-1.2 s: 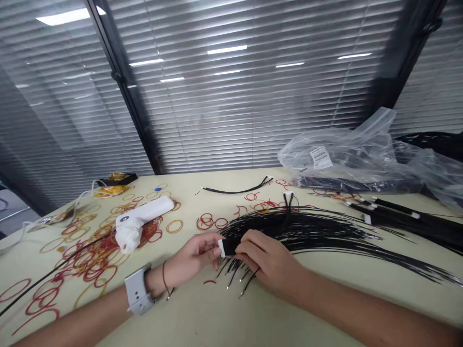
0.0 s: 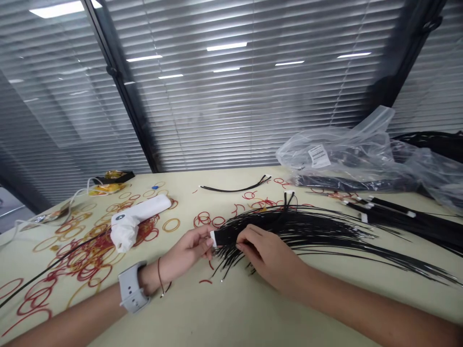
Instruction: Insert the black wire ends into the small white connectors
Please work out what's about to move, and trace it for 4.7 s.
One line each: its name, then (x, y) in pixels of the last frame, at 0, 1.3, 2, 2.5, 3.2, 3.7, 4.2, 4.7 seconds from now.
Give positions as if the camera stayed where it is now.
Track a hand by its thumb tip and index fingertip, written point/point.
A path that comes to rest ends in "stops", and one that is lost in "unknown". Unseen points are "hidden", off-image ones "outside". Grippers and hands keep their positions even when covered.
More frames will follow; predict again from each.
wide white connector with black wires: (217, 238) (219, 243) (219, 244) (220, 245) (220, 246) (219, 245) (222, 249) (224, 252)
left hand: (219, 238)/(220, 241) (222, 244)/(223, 245) (223, 244)/(224, 245) (222, 245)/(224, 246) (222, 247)/(225, 248) (223, 246)/(224, 247) (224, 251)/(226, 251) (224, 254)/(227, 255)
right hand: (244, 243)/(242, 250) (245, 250)/(243, 255) (246, 254)/(244, 259) (244, 249)/(243, 255) (246, 249)/(244, 254) (243, 249)/(243, 255) (238, 253)/(239, 258) (237, 255)/(237, 259)

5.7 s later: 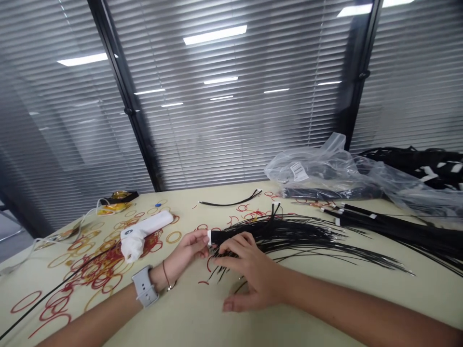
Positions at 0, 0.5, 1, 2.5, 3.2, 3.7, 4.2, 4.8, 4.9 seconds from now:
wide white connector with black wires: (213, 236) (219, 250) (220, 255) (259, 173) (334, 164) (377, 159) hidden hidden hidden
left hand: (213, 238)/(216, 237) (221, 252)/(224, 248) (221, 258)/(225, 254) (303, 250)/(281, 215) (298, 244)/(281, 216) (297, 242)/(280, 215) (293, 232)/(281, 208) (230, 194)/(231, 189) (219, 199)/(218, 194)
right hand: (224, 318)/(215, 267) (226, 256)/(228, 258) (229, 258)/(229, 263) (258, 183)/(261, 184) unknown

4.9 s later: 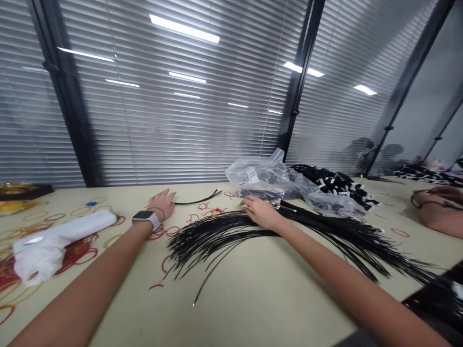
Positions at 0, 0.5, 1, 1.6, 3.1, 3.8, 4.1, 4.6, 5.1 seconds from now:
small white connector with a few black wires: (192, 202) (192, 181) (262, 195) (228, 208) (182, 237) (179, 239) (179, 242) (181, 247) (181, 249)
left hand: (179, 200)/(178, 195) (175, 185)/(175, 187) (235, 189)/(235, 190) (183, 227)/(183, 215) (176, 249)/(177, 240) (176, 247)/(177, 239) (176, 248)/(177, 240) (180, 252)/(180, 245) (182, 254)/(182, 246)
right hand: (244, 209)/(242, 208) (207, 256)/(199, 248) (253, 193)/(247, 188) (247, 190)/(244, 190) (198, 242)/(192, 247) (201, 242)/(197, 248) (200, 243)/(199, 250) (196, 249)/(196, 254) (194, 254)/(194, 261)

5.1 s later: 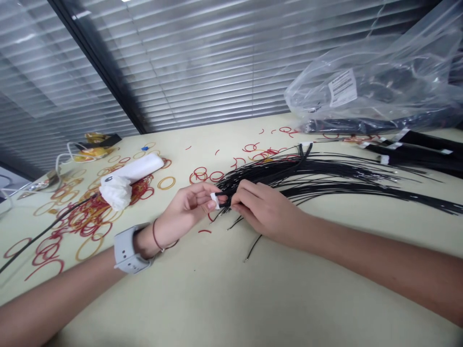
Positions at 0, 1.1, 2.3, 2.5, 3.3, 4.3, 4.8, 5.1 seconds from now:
left hand: (222, 202)/(222, 193) (224, 211)/(223, 203) (222, 201)/(222, 193) (222, 201)/(223, 193) (223, 203)/(223, 194) (226, 206)/(224, 197) (224, 203)/(223, 195) (221, 198)/(219, 189)
right hand: (237, 204)/(238, 209) (238, 208)/(235, 208) (242, 202)/(241, 204) (242, 201)/(240, 203) (241, 201)/(242, 203) (245, 201)/(242, 204) (240, 203)/(238, 205) (251, 211)/(252, 217)

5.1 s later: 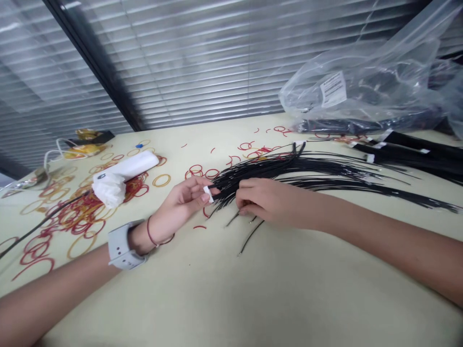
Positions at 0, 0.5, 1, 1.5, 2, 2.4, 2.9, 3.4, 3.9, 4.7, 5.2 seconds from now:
small white connector with a few black wires: (211, 194) (212, 194) (213, 195) (213, 194) (216, 201) (217, 207) (210, 190) (209, 191) (208, 190) (215, 200) (216, 200)
left hand: (216, 194)/(214, 185) (215, 193)/(215, 185) (216, 195)/(215, 187) (216, 195)/(217, 186) (218, 204)/(221, 197) (217, 213)/(221, 205) (212, 191)/(211, 183) (211, 192)/(211, 182) (210, 191)/(211, 182) (218, 202)/(219, 194) (219, 201)/(221, 194)
right hand: (245, 207)/(246, 213) (239, 191)/(240, 198) (240, 192)/(240, 198) (238, 195)/(239, 200) (237, 199)/(238, 203) (232, 205)/(236, 209) (238, 196)/(230, 197) (240, 193)/(231, 193) (243, 193)/(235, 197) (233, 199)/(234, 203) (235, 200)/(231, 203)

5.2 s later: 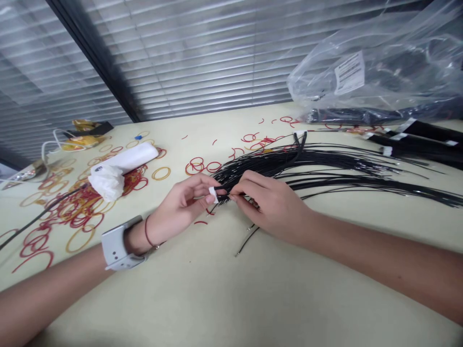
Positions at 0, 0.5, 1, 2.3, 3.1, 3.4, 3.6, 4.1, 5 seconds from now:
small white connector with a few black wires: (217, 195) (217, 194) (216, 194) (219, 201) (215, 194) (216, 196) (216, 196) (218, 200) (222, 205)
single black wire: (249, 237) (249, 237) (249, 237) (249, 237) (249, 237) (249, 237) (249, 231) (246, 208) (244, 202)
left hand: (221, 197)/(222, 189) (219, 197)/(222, 190) (217, 195)/(220, 188) (220, 204)/(222, 196) (216, 197)/(219, 192) (217, 197)/(220, 194) (217, 197)/(220, 191) (220, 201)/(223, 195) (224, 208)/(226, 201)
right hand: (238, 195)/(234, 198) (239, 194)/(234, 198) (240, 195)/(236, 199) (236, 200)/(235, 205) (263, 215)/(247, 218) (257, 226)/(253, 227) (261, 221)/(263, 229) (263, 203)/(258, 210) (254, 201)/(256, 208)

